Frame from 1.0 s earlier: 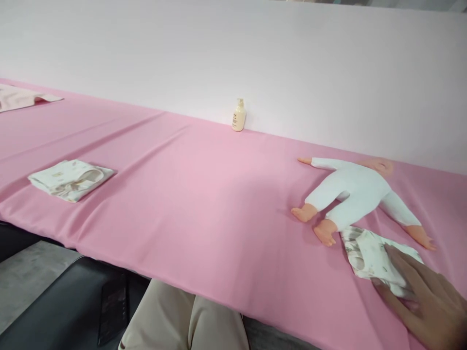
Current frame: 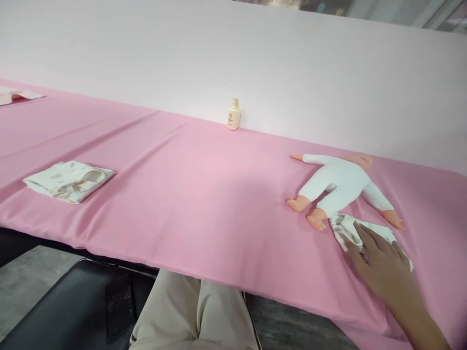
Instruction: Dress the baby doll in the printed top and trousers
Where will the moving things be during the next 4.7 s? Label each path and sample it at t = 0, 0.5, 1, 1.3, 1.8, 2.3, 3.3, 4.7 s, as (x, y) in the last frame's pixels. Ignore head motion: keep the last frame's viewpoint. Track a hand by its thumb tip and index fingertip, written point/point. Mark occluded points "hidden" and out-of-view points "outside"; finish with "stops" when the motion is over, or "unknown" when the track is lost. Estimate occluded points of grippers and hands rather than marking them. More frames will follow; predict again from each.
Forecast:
white printed baby top: hidden hidden (354, 192) (266, 165) (266, 177) (229, 182) stops

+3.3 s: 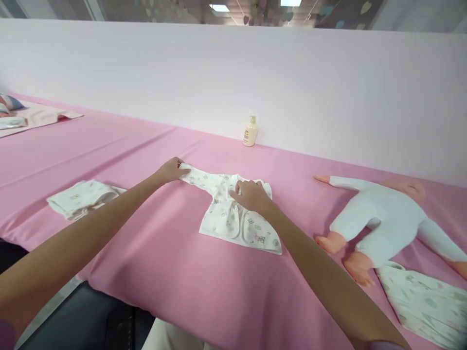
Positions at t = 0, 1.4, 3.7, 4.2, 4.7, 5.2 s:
white printed baby top: (239, 212) (243, 210) (247, 201) stops
left hand: (191, 171)/(184, 166) (192, 175)/(184, 178) (197, 162)/(193, 161) (241, 218)/(236, 216) (235, 211)/(233, 214) (237, 218)/(232, 217)
right hand: (230, 192)/(238, 196) (299, 203)/(310, 204) unknown

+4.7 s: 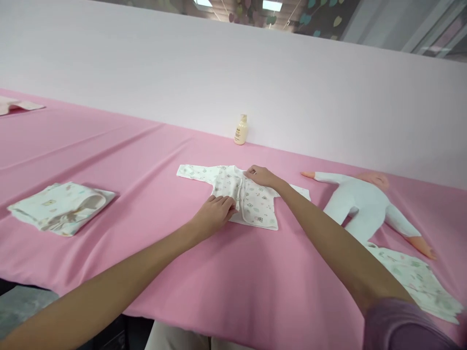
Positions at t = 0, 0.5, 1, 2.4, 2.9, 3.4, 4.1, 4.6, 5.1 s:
white printed baby top: (244, 195) (243, 196) (240, 197) (233, 192) (243, 193) (257, 200) (252, 199) (246, 197) (246, 197)
left hand: (235, 207)/(232, 211) (237, 215)/(232, 214) (191, 190)/(188, 196) (216, 202)/(220, 187) (251, 180)/(246, 176) unknown
right hand: (241, 175)/(249, 177) (233, 177)/(245, 174) (221, 161)/(226, 167) (238, 192)/(243, 195) (245, 214)/(249, 218) (296, 209)/(302, 213) (289, 239)/(279, 218) (292, 237)/(282, 226) unknown

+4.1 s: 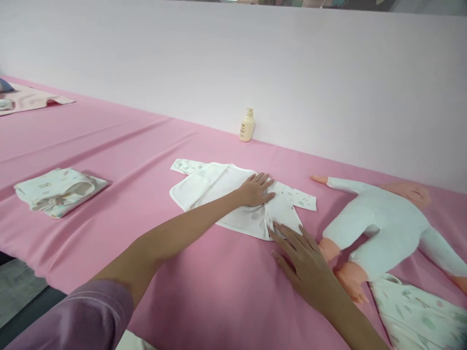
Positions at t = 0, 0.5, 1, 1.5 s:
right hand: (278, 252)/(268, 226) (279, 252)/(270, 236) unknown

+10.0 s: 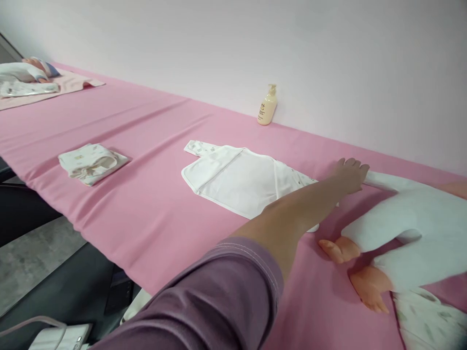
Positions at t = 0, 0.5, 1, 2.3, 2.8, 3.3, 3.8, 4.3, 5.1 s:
baby doll with white body: (431, 222) (465, 216) (317, 174) (263, 170) (263, 170) (271, 172) (258, 173) (253, 171) (253, 172)
left hand: (359, 186)/(367, 171) (372, 165)/(380, 153) (241, 137)/(243, 123) (217, 155)/(220, 146) (219, 158)/(220, 149) (223, 156)/(222, 148) (223, 150)/(223, 142) (223, 152)/(225, 146) (230, 160)/(230, 154)

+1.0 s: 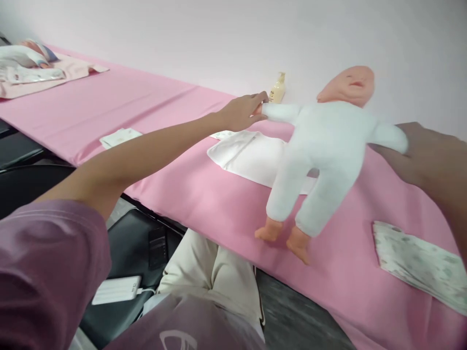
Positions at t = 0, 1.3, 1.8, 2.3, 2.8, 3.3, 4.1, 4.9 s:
white printed baby top: (263, 160) (263, 160) (263, 160) (263, 160) (263, 160) (263, 160) (257, 163) (253, 161)
baby doll with white body: (330, 141) (278, 149) (278, 149) (284, 150) (279, 148) (276, 146) (277, 147) (282, 149)
left hand: (265, 119)/(265, 107) (237, 138)/(238, 130) (239, 140)/(238, 132) (242, 139)/(240, 132) (244, 133)/(242, 126) (243, 135)/(244, 130) (246, 143)/(246, 138) unknown

